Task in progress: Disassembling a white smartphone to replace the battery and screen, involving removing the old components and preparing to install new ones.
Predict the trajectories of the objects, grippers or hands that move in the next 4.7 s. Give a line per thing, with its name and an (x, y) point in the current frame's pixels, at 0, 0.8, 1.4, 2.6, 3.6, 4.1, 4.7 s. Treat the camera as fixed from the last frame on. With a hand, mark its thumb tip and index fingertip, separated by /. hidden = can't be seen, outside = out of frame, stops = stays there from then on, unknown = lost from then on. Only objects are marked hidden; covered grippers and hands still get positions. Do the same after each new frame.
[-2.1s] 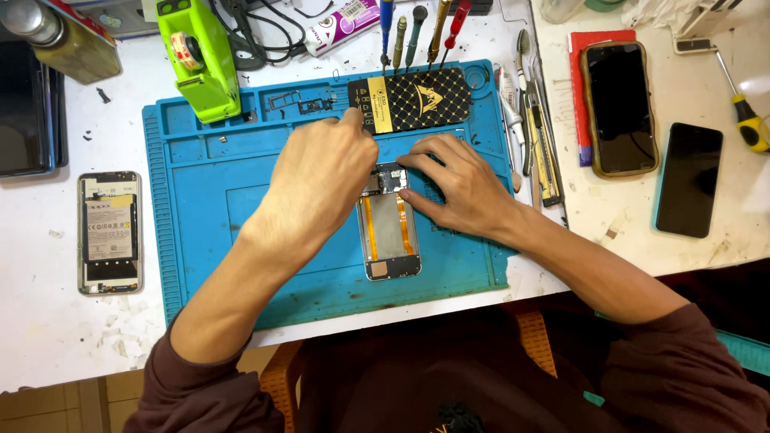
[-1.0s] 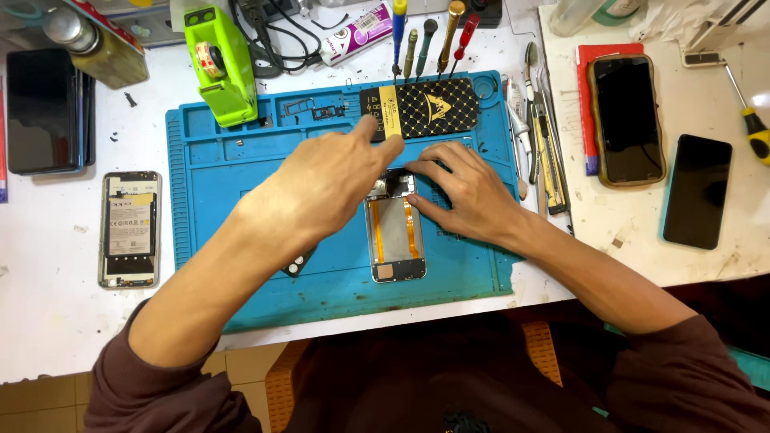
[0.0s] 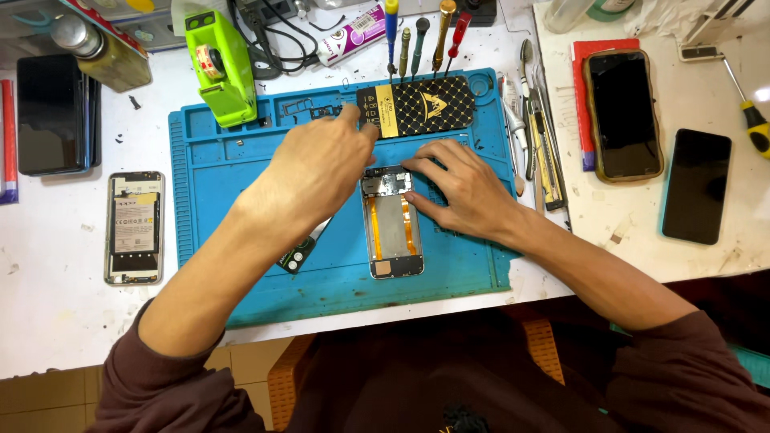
light-blue and silver precision screwdriver: hidden (311, 160) (324, 161) hidden hidden (350, 162) (339, 166)
left hand: (345, 157)/(365, 145) (313, 171)/(311, 164) (316, 157)/(323, 161) (342, 147)/(359, 134) (342, 157)/(357, 128) (324, 158)/(357, 135) (332, 157)/(337, 148)

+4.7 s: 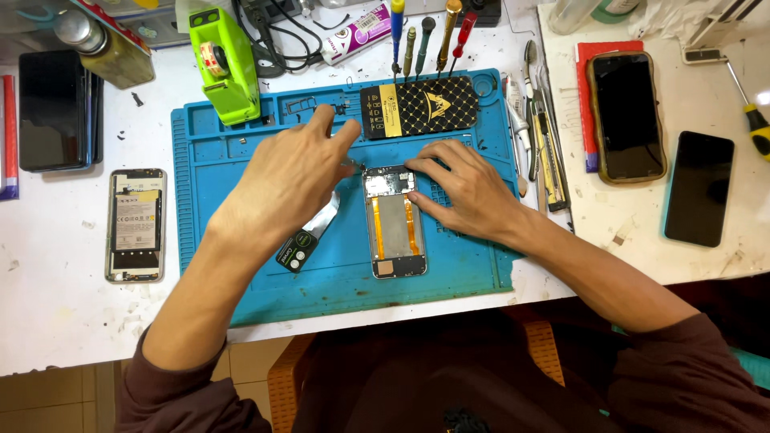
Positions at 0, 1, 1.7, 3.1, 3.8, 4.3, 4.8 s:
light-blue and silver precision screwdriver: (346, 165) (324, 178) (352, 185) (332, 163) (228, 153) (227, 186) (286, 135)
narrow dark phone cover plate: (386, 170) (386, 170) (386, 170) (337, 171) (290, 164) stops
left hand: (340, 156)/(344, 148) (326, 184)/(324, 174) (353, 191)/(349, 191) (342, 174)/(341, 175) (237, 154)/(235, 163) (229, 205)/(215, 207) (269, 141)/(284, 149)
right hand: (411, 191)/(406, 167) (410, 181)/(404, 159) (407, 163)/(407, 163) (397, 164)/(389, 160) (400, 180)/(390, 169) (394, 170)/(390, 168) (396, 165)/(394, 163)

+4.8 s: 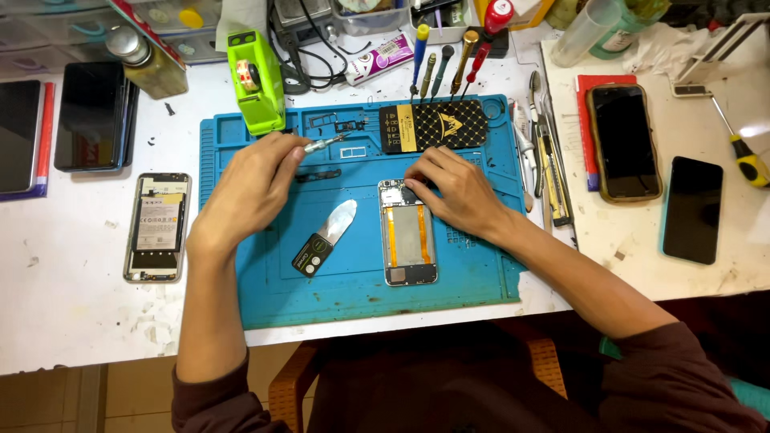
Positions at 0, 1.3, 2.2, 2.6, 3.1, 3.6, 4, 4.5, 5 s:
light-blue and silver precision screwdriver: (313, 147) (245, 185) stops
tiny silver metal bracket: hidden hidden hidden hidden hidden hidden hidden (406, 202) (424, 162)
left hand: (297, 152)/(309, 160) (387, 207)/(384, 196) (391, 205)/(388, 190) (389, 204)/(388, 189) (389, 203)/(387, 190) (391, 203)/(387, 190) (391, 204)/(385, 193) (406, 208)/(403, 197) (388, 186)/(385, 187)
right hand: (411, 179)/(409, 177) (427, 197)/(412, 173) (423, 186)/(411, 158) (427, 184)/(411, 161) (427, 171)/(413, 171) (421, 184)/(416, 182) (419, 180)/(417, 183) (409, 196)/(408, 199) (430, 161)/(424, 160)

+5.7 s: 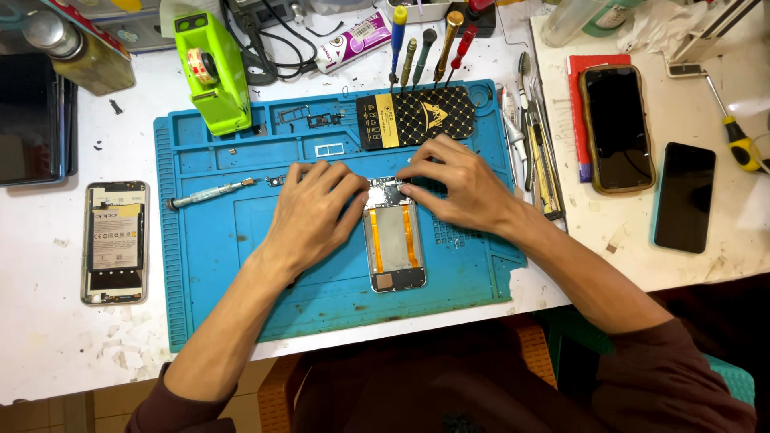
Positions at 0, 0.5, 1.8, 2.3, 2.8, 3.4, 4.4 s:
right hand: (404, 184)/(400, 178) (414, 179)/(402, 180) (418, 195)/(390, 153) (418, 198)/(389, 143) (424, 203)/(391, 141) (440, 183)/(405, 140) (445, 179)/(406, 141)

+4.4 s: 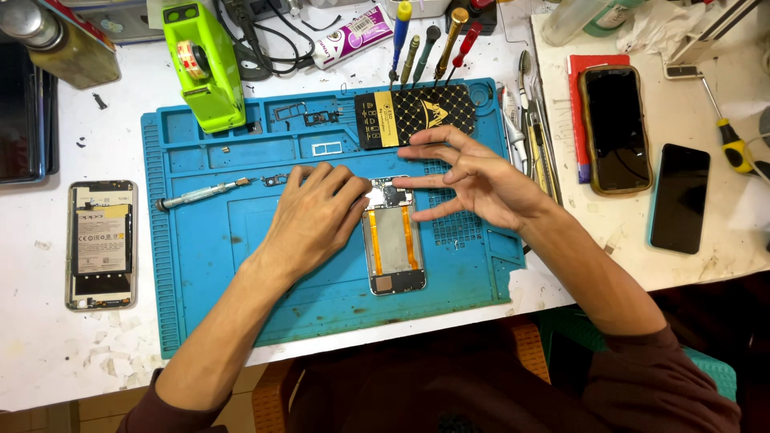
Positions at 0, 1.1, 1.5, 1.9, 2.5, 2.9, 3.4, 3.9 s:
left hand: (364, 199)/(362, 197) (365, 197)/(365, 195) (365, 198)/(365, 194) (364, 199)/(362, 197) (341, 191)/(360, 186) (353, 191)/(364, 183) (359, 195)/(364, 187) (302, 172)/(310, 169)
right hand: (447, 180)/(407, 141) (458, 168)/(414, 138) (457, 164)/(408, 138) (443, 180)/(407, 147) (438, 188)/(408, 154) (433, 196)/(403, 156) (413, 201)/(399, 189) (409, 203)/(401, 184)

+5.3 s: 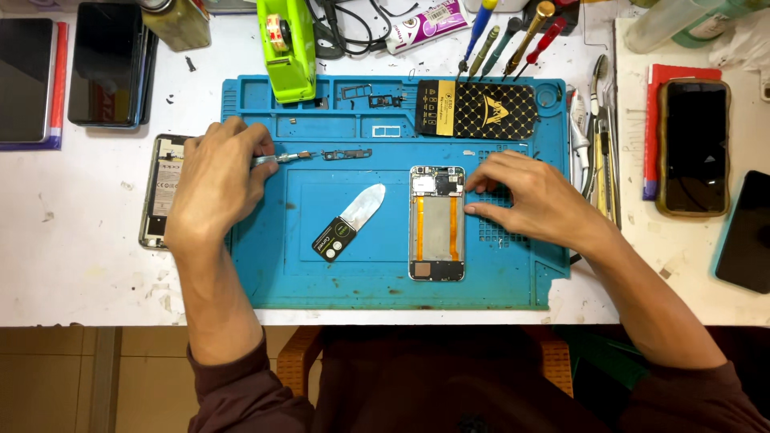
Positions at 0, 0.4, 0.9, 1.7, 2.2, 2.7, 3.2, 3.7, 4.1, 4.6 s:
light-blue and silver precision screwdriver: (267, 160) (332, 153) (457, 185) hidden hidden hidden hidden hidden hidden hidden
left hand: (267, 170)/(268, 157) (321, 163)/(328, 156) (451, 186)/(432, 192) (461, 187)/(468, 190) (458, 186)/(467, 188) (485, 190)/(487, 186) (468, 219)/(495, 169) (468, 214)/(492, 171) (457, 202)/(481, 170) (460, 212)/(483, 172)
right hand: (471, 205)/(468, 187) (473, 209)/(475, 193) (473, 219)/(481, 199) (474, 223)/(483, 196) stops

